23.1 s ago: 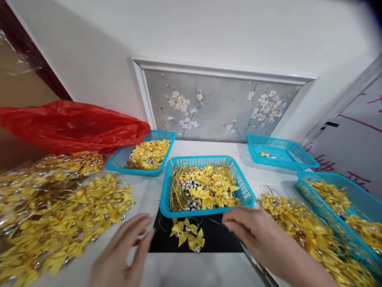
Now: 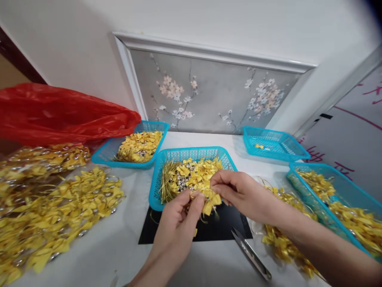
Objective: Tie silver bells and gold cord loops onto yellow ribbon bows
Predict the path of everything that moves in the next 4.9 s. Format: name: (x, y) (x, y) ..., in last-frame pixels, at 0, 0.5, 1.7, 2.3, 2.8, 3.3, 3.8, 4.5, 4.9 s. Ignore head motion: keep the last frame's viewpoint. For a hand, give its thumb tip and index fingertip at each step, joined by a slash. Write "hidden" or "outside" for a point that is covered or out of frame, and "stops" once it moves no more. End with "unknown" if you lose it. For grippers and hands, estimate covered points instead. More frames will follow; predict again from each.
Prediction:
yellow ribbon bow with silver bell: (195, 197) (197, 194) (204, 194) (208, 197) (213, 210) (212, 219) (213, 224) (218, 221) (214, 222)
gold cord loop: (210, 188) (274, 156) hidden hidden hidden hidden hidden hidden hidden
left hand: (205, 196)/(207, 210) (199, 186)/(202, 197) (191, 176)/(209, 175) (205, 194)/(210, 184) (208, 205)/(203, 193) (208, 212)/(205, 200) (211, 215)/(208, 203) (219, 226)/(219, 217) (225, 235)/(215, 211)
right hand: (215, 186)/(215, 194) (275, 145)/(271, 151) unknown

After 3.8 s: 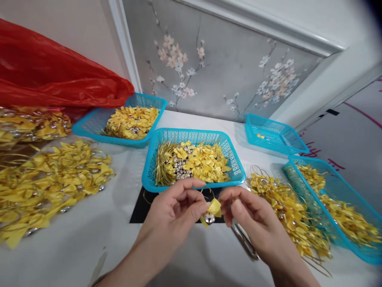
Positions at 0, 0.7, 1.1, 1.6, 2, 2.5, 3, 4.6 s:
yellow ribbon bow with silver bell: (211, 210) (218, 208) (213, 209) (269, 210) (270, 208) (212, 214) (208, 255) hidden
left hand: (209, 201)/(206, 188) (219, 213)/(219, 204) (224, 223)/(215, 197) (213, 206)/(209, 176) (212, 203)/(209, 180) (202, 194)/(211, 200) (176, 258)/(190, 243) (136, 196)/(138, 185)
right hand: (227, 202)/(219, 207) (226, 204)/(225, 212) (224, 205)/(222, 214) (275, 218)/(256, 204) (265, 209)/(249, 201) (222, 206)/(217, 212) (207, 231)/(204, 246) (207, 167)/(207, 163)

